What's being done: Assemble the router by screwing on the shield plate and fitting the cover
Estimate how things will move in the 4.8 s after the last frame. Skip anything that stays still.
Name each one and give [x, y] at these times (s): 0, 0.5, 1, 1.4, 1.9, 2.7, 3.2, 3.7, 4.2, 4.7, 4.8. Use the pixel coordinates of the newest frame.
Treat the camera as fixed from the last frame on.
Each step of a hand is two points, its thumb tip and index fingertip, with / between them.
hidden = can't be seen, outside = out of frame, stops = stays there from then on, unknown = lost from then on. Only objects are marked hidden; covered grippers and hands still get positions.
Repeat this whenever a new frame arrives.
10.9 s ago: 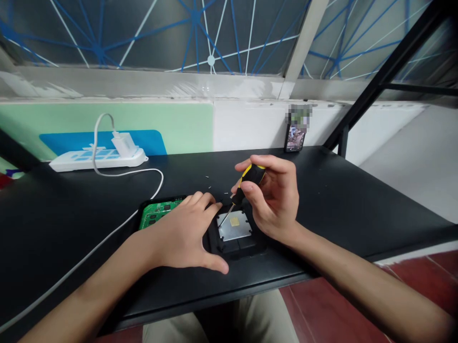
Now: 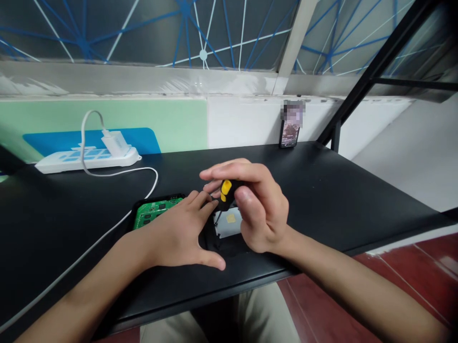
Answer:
black and yellow screwdriver: [225, 198] [224, 196] [222, 193] [229, 170] [239, 175] [236, 175] [231, 169] [255, 160] [251, 161] [244, 164] [245, 165]
left hand: [225, 267]/[230, 202] [225, 265]/[227, 204] [229, 266]/[231, 203] [226, 267]/[224, 212] [226, 269]/[229, 207] unknown
right hand: [241, 191]/[214, 178] [238, 186]/[216, 166] [229, 187]/[211, 166] [214, 184]/[214, 162] [236, 185]/[222, 164] [221, 181]/[219, 162] [218, 179]/[221, 153] [264, 142]/[268, 129] [258, 145]/[262, 137] [250, 152]/[254, 144] [250, 152]/[254, 144]

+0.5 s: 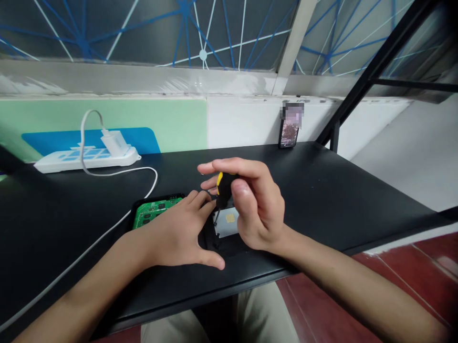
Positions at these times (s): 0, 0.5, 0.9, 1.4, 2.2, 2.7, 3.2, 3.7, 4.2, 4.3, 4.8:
black and yellow screwdriver: [223, 195] [221, 192] [229, 170] [239, 174] [236, 174] [231, 169] [255, 160] [251, 160] [244, 164] stops
right hand: [238, 185]/[216, 165] [229, 186]/[211, 166] [214, 183]/[214, 161] [235, 184]/[221, 164] [220, 180]/[218, 161] [218, 178]/[221, 153] [264, 141]/[268, 129] [257, 145]/[262, 137] [250, 151]/[253, 144] [249, 151]/[254, 144] [256, 147]/[259, 142]

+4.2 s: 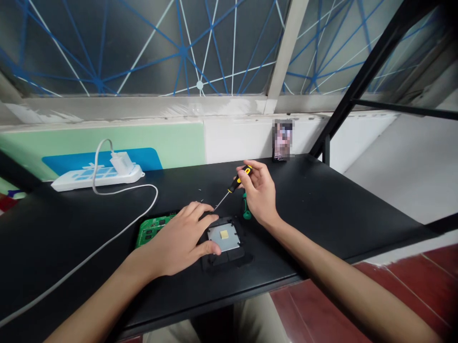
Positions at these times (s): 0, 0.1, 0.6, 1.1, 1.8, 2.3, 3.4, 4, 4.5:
black and yellow screwdriver: [235, 184] [235, 184] [237, 182] [248, 185] [242, 213] [247, 211] [247, 216] stops
silver metal shield plate: [224, 237] [224, 237] [224, 237] [224, 237] [224, 237] [224, 237] [223, 238] [222, 229] [222, 220]
left hand: [223, 247]/[222, 220] [223, 246]/[222, 219] [221, 243]/[219, 220] [221, 243]/[213, 219] [225, 294]/[220, 226] [223, 285]/[222, 226] [222, 285]/[218, 217] [228, 275]/[219, 205] [214, 237]/[217, 208]
right hand: [240, 172]/[244, 164] [240, 172]/[244, 165] [245, 168]/[249, 162] [252, 163]/[253, 158] [225, 195]/[224, 190] [232, 197]/[234, 193] [228, 255]/[221, 229] [225, 246]/[220, 219] [222, 236]/[221, 207]

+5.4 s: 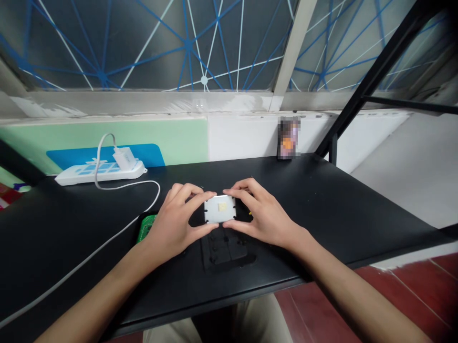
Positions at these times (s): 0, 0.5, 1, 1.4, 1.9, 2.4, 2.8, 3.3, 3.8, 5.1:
silver metal shield plate: [220, 209] [219, 207] [220, 208] [219, 208] [217, 212] [217, 216] [212, 201] [226, 222] [222, 219] [218, 204]
left hand: [213, 219]/[215, 196] [213, 217]/[213, 194] [212, 219]/[215, 195] [212, 219]/[214, 195] [209, 219]/[214, 198] [209, 220]/[217, 201] [214, 215]/[208, 189] [232, 245]/[228, 204] [231, 244]/[224, 202] [212, 217]/[211, 193]
right hand: [226, 225]/[226, 193] [226, 221]/[227, 191] [227, 223]/[225, 192] [226, 224]/[224, 192] [223, 229]/[223, 198] [222, 234]/[222, 201] [218, 242]/[222, 185] [209, 252]/[211, 207] [211, 240]/[213, 209] [227, 221]/[224, 191]

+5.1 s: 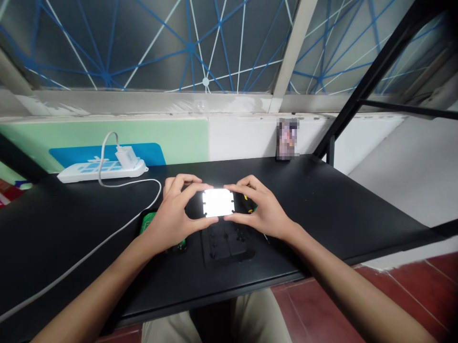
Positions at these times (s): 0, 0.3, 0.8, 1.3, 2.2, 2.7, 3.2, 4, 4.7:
silver metal shield plate: [218, 202] [218, 204] [219, 204] [216, 214] [224, 216] [222, 211] [226, 230] stops
left hand: [212, 214]/[212, 191] [212, 215]/[211, 194] [212, 215]/[211, 194] [215, 220]/[217, 200] [232, 235]/[226, 198] [218, 222]/[217, 199] [217, 247]/[218, 228] [224, 248]/[222, 228] [224, 242]/[224, 229]
right hand: [227, 218]/[224, 189] [227, 218]/[224, 190] [227, 223]/[224, 191] [222, 234]/[218, 198] [216, 239]/[217, 201] [228, 230]/[223, 201] [235, 248]/[228, 223] [238, 200]/[239, 192] [238, 191]/[236, 182]

